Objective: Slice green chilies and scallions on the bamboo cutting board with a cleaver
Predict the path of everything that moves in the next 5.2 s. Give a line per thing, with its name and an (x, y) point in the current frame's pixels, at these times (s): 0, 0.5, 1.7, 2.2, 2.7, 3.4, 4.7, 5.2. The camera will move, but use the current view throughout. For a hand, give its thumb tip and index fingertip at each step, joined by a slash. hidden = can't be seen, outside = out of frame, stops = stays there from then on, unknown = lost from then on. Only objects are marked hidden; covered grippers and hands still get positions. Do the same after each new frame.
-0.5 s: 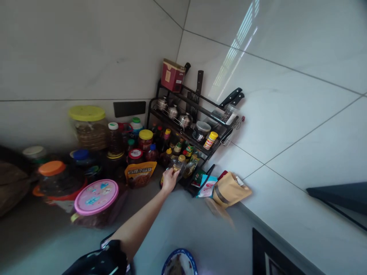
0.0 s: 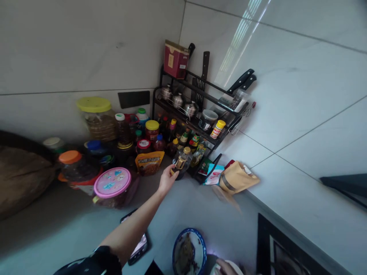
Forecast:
blue-and-white patterned dish: (190, 253) (190, 253) (190, 253) (189, 251) (191, 253) (200, 250) outside outside
bunch of bay leaves and dried spices: (186, 254) (186, 254) (186, 254) (186, 249) (183, 253) (191, 249) outside outside
left hand: (178, 172)/(176, 167) (110, 236)/(108, 235) (164, 242)/(156, 229) (188, 274)/(176, 257) (187, 272)/(184, 244) (197, 270)/(194, 237) outside outside

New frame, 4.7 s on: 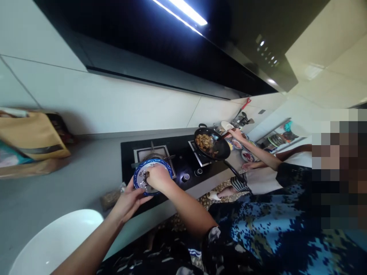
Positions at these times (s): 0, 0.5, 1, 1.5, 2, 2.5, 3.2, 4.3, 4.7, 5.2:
blue-and-white patterned dish: (153, 176) (186, 163) (195, 159) (192, 160) (191, 159) (187, 160) (189, 160) (197, 156) stops
bunch of bay leaves and dried spices: (149, 180) (186, 162) (208, 146) hidden hidden hidden hidden hidden hidden hidden
left hand: (147, 189)/(140, 172) (183, 172)/(177, 159) (192, 166)/(185, 153) (190, 167)/(183, 154) (188, 168)/(182, 155) (183, 167)/(177, 155) (184, 167)/(181, 155) (193, 162)/(188, 151) stops
right hand: (148, 177)/(146, 174) (188, 162)/(183, 159) (211, 144)/(209, 143) (192, 154)/(190, 152) (184, 160)/(178, 160) (187, 169)/(179, 171) (183, 172)/(186, 172) (212, 139)/(210, 141) (208, 141)/(206, 141) (191, 158)/(188, 152)

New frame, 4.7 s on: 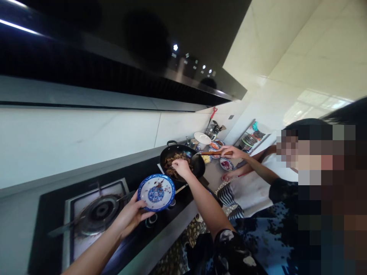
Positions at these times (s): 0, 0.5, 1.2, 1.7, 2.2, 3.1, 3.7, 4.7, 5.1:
blue-and-white patterned dish: (157, 192) (152, 196) (151, 197) (155, 194) (158, 192) (153, 194) (152, 197) stops
left hand: (149, 204)/(145, 185) (146, 208)/(144, 188) (145, 210)/(142, 190) (149, 205)/(146, 186) (151, 204)/(147, 185) (146, 208)/(143, 187) (146, 210)/(142, 190) (142, 213)/(140, 191) (144, 212)/(140, 192)
right hand: (174, 165)/(172, 166) (148, 198)/(146, 189) (145, 196)/(141, 198) (155, 187)/(151, 188) (181, 165)/(178, 165) (148, 203)/(146, 203) (157, 186)/(151, 189) (158, 184)/(152, 184) (144, 202)/(137, 204)

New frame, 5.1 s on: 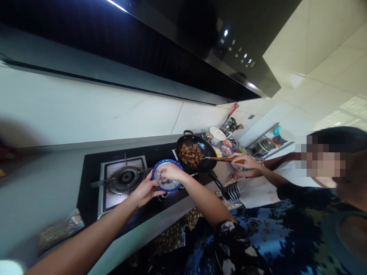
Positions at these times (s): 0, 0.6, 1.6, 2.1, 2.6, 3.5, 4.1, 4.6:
right hand: (161, 177)/(156, 178) (161, 176)/(158, 175) (196, 157)/(192, 157) (161, 187)/(156, 177) (163, 176)/(159, 179) (164, 178)/(163, 180) (167, 168)/(163, 170) (193, 154)/(190, 151)

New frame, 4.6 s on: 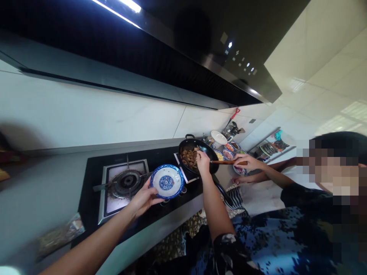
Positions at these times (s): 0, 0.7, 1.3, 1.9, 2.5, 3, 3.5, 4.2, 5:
right hand: (195, 158)/(192, 155) (164, 185)/(161, 178) (167, 190)/(167, 186) (167, 187)/(166, 190) (169, 177)/(167, 182) (169, 177)/(165, 180) (196, 161)/(194, 160) (171, 170)/(170, 171) (165, 171)/(163, 174)

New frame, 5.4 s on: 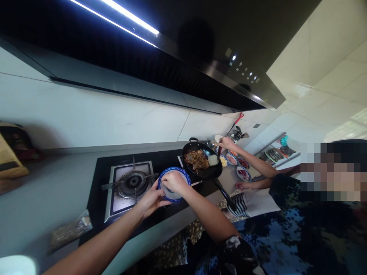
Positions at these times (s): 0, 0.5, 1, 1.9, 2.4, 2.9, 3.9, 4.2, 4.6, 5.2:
blue-and-white patterned dish: (174, 184) (172, 186) (171, 187) (171, 187) (169, 188) (169, 186) (153, 197) (120, 219) outside hidden
left hand: (167, 195)/(164, 176) (166, 196)/(163, 177) (164, 196)/(161, 177) (164, 197)/(162, 178) (163, 198)/(161, 179) (164, 193)/(161, 178) (142, 214)/(139, 190) (102, 247)/(103, 213) unknown
right hand: (164, 181)/(161, 185) (175, 174)/(173, 176) (197, 163)/(194, 164) (172, 181)/(172, 183) (174, 178)/(174, 179) (171, 178)/(171, 178) (192, 161)/(189, 161) (144, 186)/(140, 188) outside unknown

